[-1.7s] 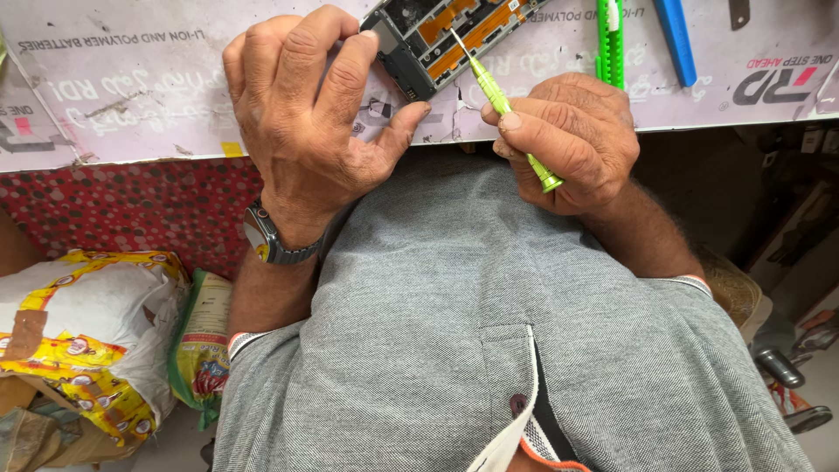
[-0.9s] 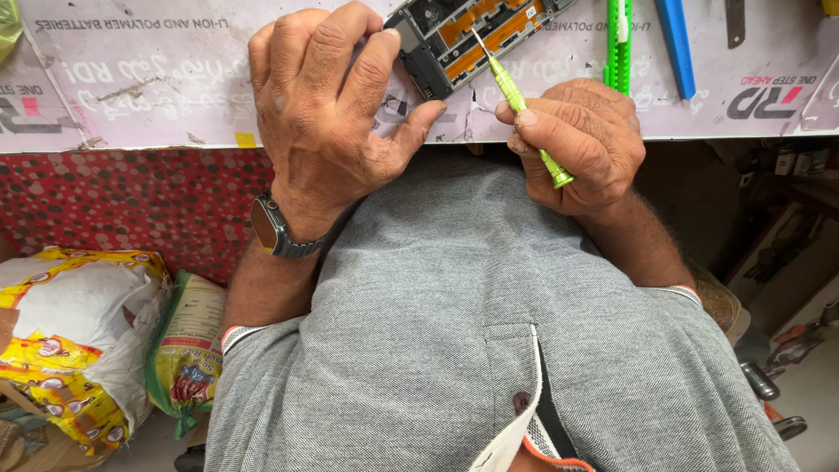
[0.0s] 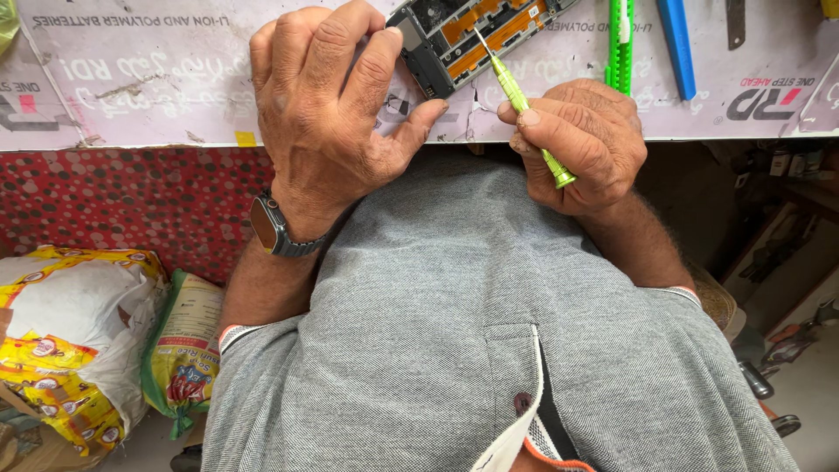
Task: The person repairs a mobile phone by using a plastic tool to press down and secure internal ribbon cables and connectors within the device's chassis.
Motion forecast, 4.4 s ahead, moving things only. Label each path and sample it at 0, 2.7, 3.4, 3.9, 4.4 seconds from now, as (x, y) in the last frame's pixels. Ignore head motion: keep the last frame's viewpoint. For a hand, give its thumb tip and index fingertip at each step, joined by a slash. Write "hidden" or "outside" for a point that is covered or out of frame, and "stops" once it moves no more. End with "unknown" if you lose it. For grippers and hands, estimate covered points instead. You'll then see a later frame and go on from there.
green precision screwdriver: (526, 113) hidden hidden outside (572, 97)
open phone chassis with orange ribbon cables: (482, 26) (482, 26) (482, 26) (482, 26) (473, 45)
left hand: (423, 109)/(388, 38) (402, 27)/(364, 5) (399, 31)/(379, 40) (425, 47)/(383, 9) (443, 85)/(432, 34)

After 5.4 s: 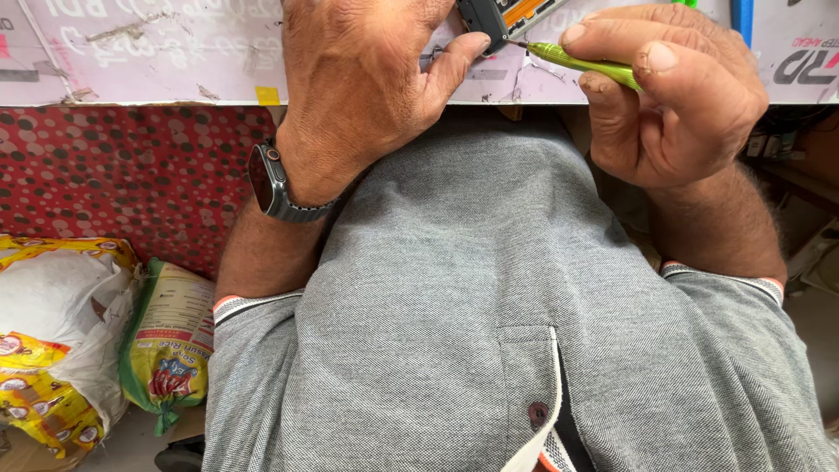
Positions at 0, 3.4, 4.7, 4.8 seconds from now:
green precision screwdriver: (596, 66) (579, 52) (591, 45) (592, 44)
open phone chassis with orange ribbon cables: (522, 9) hidden (504, 15) (505, 16)
right hand: (590, 81)/(647, 42) (571, 65)/(633, 12) unknown

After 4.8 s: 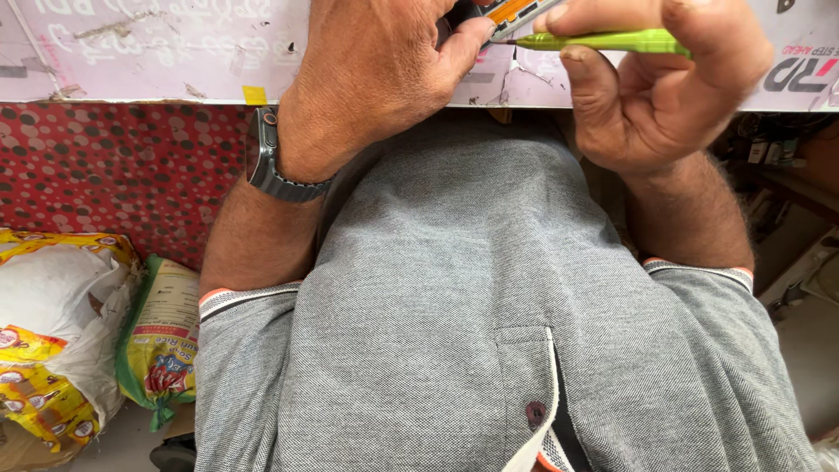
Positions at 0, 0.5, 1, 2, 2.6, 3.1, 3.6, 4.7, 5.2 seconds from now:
green precision screwdriver: (606, 42) (600, 37) (575, 48) hidden hidden hidden (567, 1) stops
open phone chassis with orange ribbon cables: (516, 12) (516, 12) (521, 7) outside outside outside outside outside outside
left hand: (479, 30)/(456, 14) (483, 34)/(463, 12) (472, 48)/(472, 5) (493, 52)/(476, 17) (502, 38)/(491, 2) (494, 26)/outside (499, 23)/outside (489, 23)/outside (477, 28)/outside
right hand: (570, 61)/outside (564, 53)/outside (536, 51)/(559, 7) (552, 58)/(532, 43) (559, 59)/(556, 29) (600, 3)/outside outside (570, 26)/outside (565, 24)/outside

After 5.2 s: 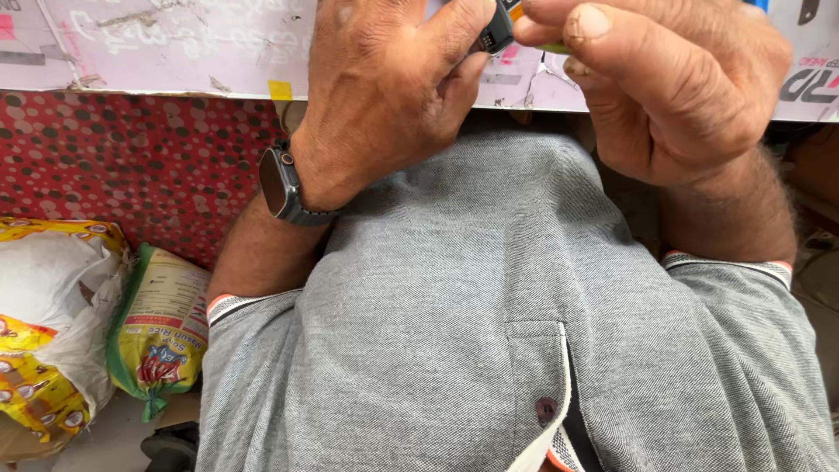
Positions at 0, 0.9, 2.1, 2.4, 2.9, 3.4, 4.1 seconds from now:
open phone chassis with orange ribbon cables: (506, 16) (512, 13) (522, 10) (507, 11) (514, 13) outside outside
left hand: (468, 62)/(475, 16) (455, 55)/(473, 12) (463, 58)/(473, 17) (463, 60)/(477, 12) (465, 56)/(476, 18) (476, 72)/(475, 31) (470, 71)/(471, 34)
right hand: (553, 70)/(561, 33) (561, 65)/(570, 20) (555, 78)/(571, 34) (543, 80)/(562, 40) (560, 70)/(588, 28) (546, 68)/(560, 49) (559, 60)/(573, 46)

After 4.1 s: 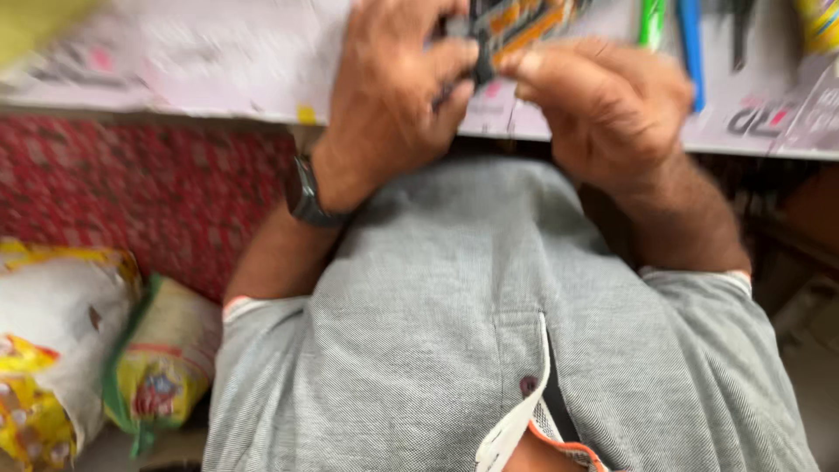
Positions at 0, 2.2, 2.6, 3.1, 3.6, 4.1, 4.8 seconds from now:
green precision screwdriver: hidden hidden (544, 24) (524, 38) (543, 32) stops
open phone chassis with orange ribbon cables: (527, 21) (502, 15) (483, 4) (474, 23) stops
left hand: (462, 91)/(462, 62) (469, 83)/(453, 36) (449, 46)/(427, 5) (447, 45)/(439, 36) (444, 47)/(439, 41) (446, 49)/(438, 28) (443, 55)/(436, 53)

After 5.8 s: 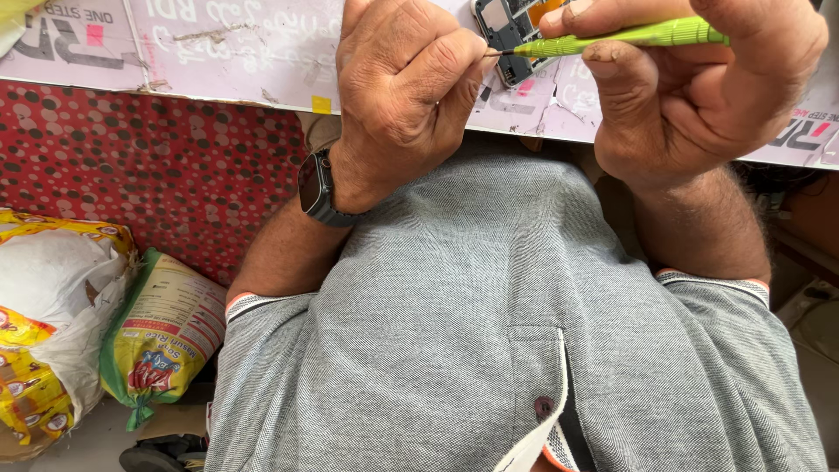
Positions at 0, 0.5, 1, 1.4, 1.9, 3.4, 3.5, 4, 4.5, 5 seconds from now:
green precision screwdriver: (616, 38) (614, 36) (642, 84) (570, 90) (561, 87) (547, 72) (513, 72) outside (513, 7) outside
open phone chassis with orange ribbon cables: (530, 21) (530, 21) (530, 21) (536, 36) (529, 34) (522, 48) (556, 5) outside outside outside
left hand: (491, 53)/(473, 57) (479, 53)/(477, 42) (453, 50)/outside (473, 46)/(490, 10) (471, 49)/(487, 13) (473, 48)/(482, 27) (481, 48)/(479, 39) outside outside outside
right hand: (600, 56)/outside (601, 47)/outside (633, 105)/(770, 60) (551, 94)/(624, 58) (539, 96)/(607, 48) (511, 110)/(566, 60) (511, 99)/(547, 58) (533, 10)/outside (506, 19)/outside (525, 1)/outside

